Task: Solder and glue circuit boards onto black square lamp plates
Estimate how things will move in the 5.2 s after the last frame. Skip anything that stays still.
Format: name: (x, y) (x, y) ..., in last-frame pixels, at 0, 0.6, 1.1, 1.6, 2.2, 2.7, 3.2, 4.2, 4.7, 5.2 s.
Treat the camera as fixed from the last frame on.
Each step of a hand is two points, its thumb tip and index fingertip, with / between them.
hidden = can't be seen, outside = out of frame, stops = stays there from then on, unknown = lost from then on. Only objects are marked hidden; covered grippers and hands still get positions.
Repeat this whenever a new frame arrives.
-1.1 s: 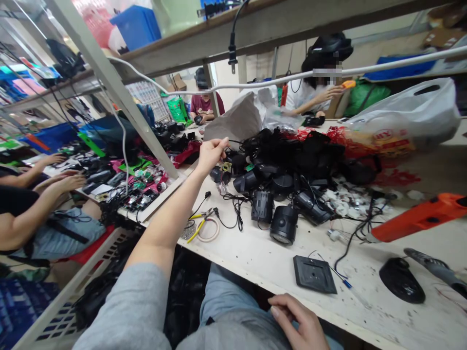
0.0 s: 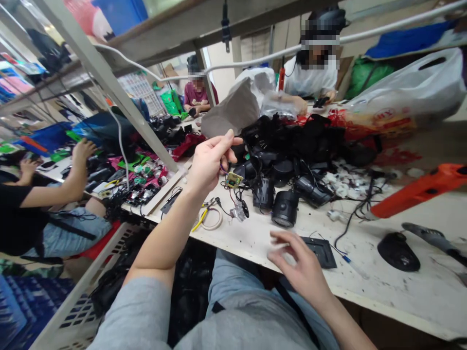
round lamp module with wired circuit board and cord: (239, 209) (266, 225) (302, 243) (317, 247) (315, 247) (306, 248) (299, 248) stops
left hand: (236, 125)/(243, 142) (220, 188)/(218, 179) (252, 240)/(246, 247) (308, 261)/(304, 240) (309, 263)/(305, 246) (298, 257)/(296, 248) (291, 256)/(288, 246) (293, 256)/(287, 243) (302, 270)/(294, 261) (305, 261)/(298, 264)
right hand: (266, 250)/(268, 234) (262, 236)/(267, 216) (298, 250)/(307, 231) (315, 258)/(319, 235) (323, 258)/(321, 237) (313, 258)/(312, 243) (305, 259)/(304, 245) (423, 265)/outside unknown

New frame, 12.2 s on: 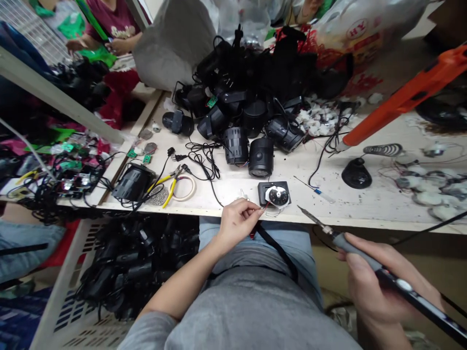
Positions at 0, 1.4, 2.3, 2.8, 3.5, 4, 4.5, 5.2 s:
grey and black soldering iron: hidden (334, 270) (332, 267) (343, 275) (419, 223) (405, 223) (381, 238) (337, 266)

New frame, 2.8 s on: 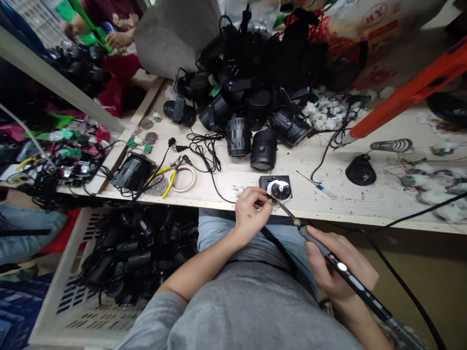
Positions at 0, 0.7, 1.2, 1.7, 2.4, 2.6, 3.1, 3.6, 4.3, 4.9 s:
grey and black soldering iron: (341, 268) (421, 220) (406, 220) (382, 234) (337, 259) (335, 258) (330, 261) (341, 269) (351, 269) (344, 262)
right hand: (309, 237)/(306, 230) (389, 195)/(386, 191) (380, 196)/(376, 189) unknown

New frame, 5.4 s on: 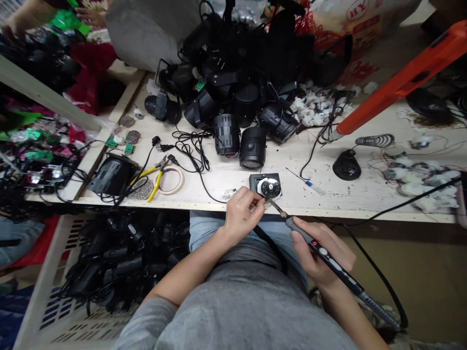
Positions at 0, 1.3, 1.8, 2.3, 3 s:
grey and black soldering iron: (328, 260) (334, 262) (331, 258) (330, 256) (338, 265)
right hand: (294, 227)/(291, 220) (299, 232)/(297, 225) (297, 227)/(295, 220) (296, 227)/(295, 220) (304, 233)/(301, 226)

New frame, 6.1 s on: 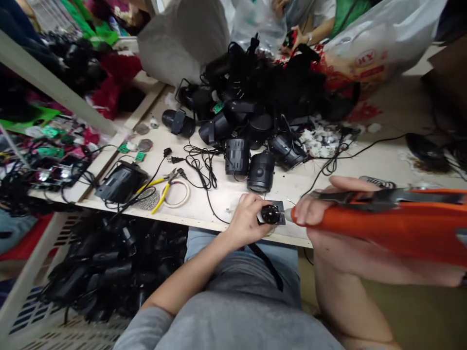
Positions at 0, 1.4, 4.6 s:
round lamp module with wired circuit board and cord: (269, 214) (270, 213) (280, 195)
orange electric screwdriver: (387, 220) (376, 216) hidden
left hand: (274, 224)/(273, 206) (273, 226)/(273, 205) (283, 208)/(282, 186)
right hand: outside/(338, 179) outside/(317, 190) unknown

